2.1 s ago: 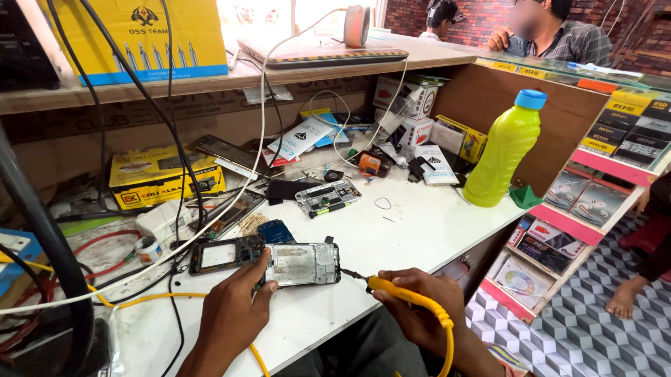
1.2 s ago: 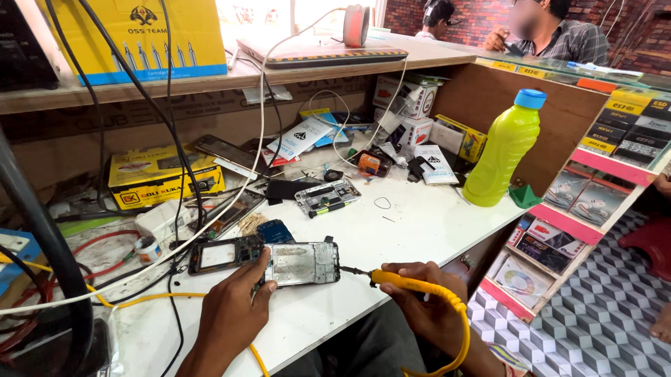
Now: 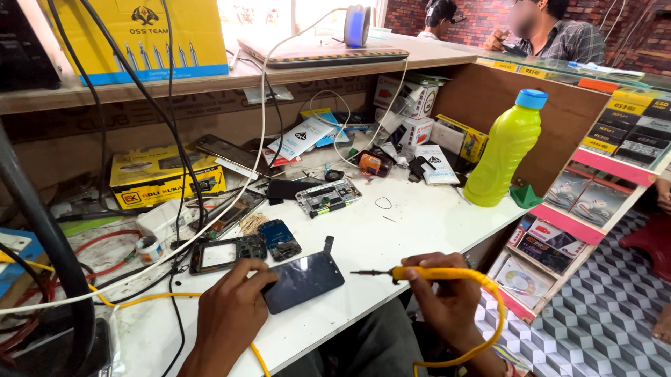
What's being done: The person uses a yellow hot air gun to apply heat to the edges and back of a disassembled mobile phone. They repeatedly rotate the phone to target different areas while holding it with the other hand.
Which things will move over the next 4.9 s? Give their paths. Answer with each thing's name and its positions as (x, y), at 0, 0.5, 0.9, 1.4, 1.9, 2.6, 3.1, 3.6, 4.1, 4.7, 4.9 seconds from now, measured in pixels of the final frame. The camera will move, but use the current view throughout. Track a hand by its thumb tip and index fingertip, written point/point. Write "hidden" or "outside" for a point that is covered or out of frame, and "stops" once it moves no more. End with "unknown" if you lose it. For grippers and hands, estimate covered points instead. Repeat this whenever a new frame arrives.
yellow soldering iron: (428, 273) (431, 261) (432, 260) (427, 261) (422, 265) (423, 264) (442, 253) (422, 262) (417, 267) (412, 280) (401, 299)
left hand: (259, 289)/(275, 276) (263, 283)/(273, 260) (271, 284)/(273, 261) (271, 285)/(274, 262) (270, 287)/(276, 264) (270, 287)/(273, 257) (263, 286)/(266, 264) (255, 291)/(264, 265) (262, 290)/(266, 257) (270, 283)/(263, 254) (271, 283)/(263, 248)
right hand: (411, 273)/(423, 264) (423, 261)/(433, 251) (423, 261)/(433, 251) (419, 264)/(429, 253) (412, 268)/(424, 255) (410, 268)/(423, 256) (435, 255)/(447, 246) (418, 264)/(425, 254) (410, 270)/(417, 258) (401, 289)/(411, 271) (386, 306)/(401, 286)

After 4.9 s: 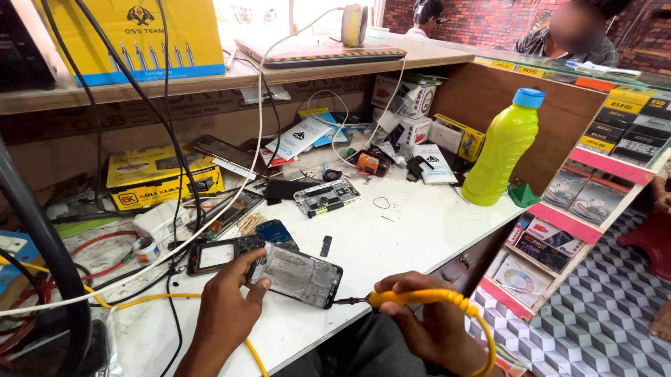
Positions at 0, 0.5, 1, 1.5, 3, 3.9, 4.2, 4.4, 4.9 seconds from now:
yellow soldering iron: (401, 298) (402, 304) (407, 299) (403, 305) (375, 338) (368, 338) (373, 332) (370, 338) (376, 335)
right hand: (386, 305)/(400, 285) (383, 309)/(399, 291) (390, 305)/(407, 287) (382, 308)/(399, 293) (359, 338)/(389, 342) (355, 337)/(387, 354) (358, 332)/(388, 344) (355, 339)/(385, 350) (363, 332)/(391, 344)

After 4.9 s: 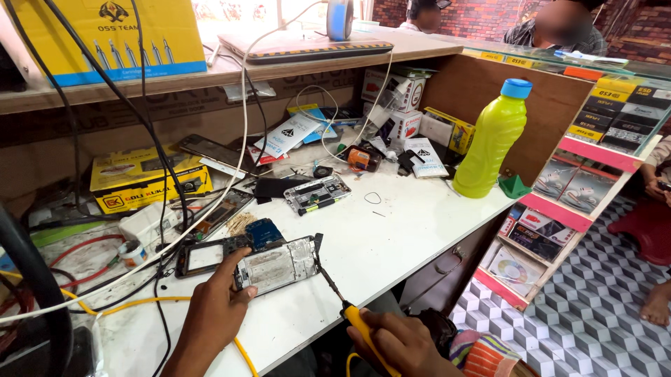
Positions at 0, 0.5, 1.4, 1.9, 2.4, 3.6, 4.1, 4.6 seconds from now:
left hand: (258, 291)/(245, 249) (257, 291)/(245, 250) (253, 291)/(247, 250) (252, 293)/(249, 251) (257, 293)/(250, 253) (257, 296)/(264, 248) stops
right hand: (351, 330)/(379, 340) (349, 332)/(375, 337) (346, 342)/(382, 359) (349, 338)/(378, 352) (351, 337)/(377, 349) (349, 332)/(376, 346) (353, 331)/(378, 344) (353, 330)/(378, 341)

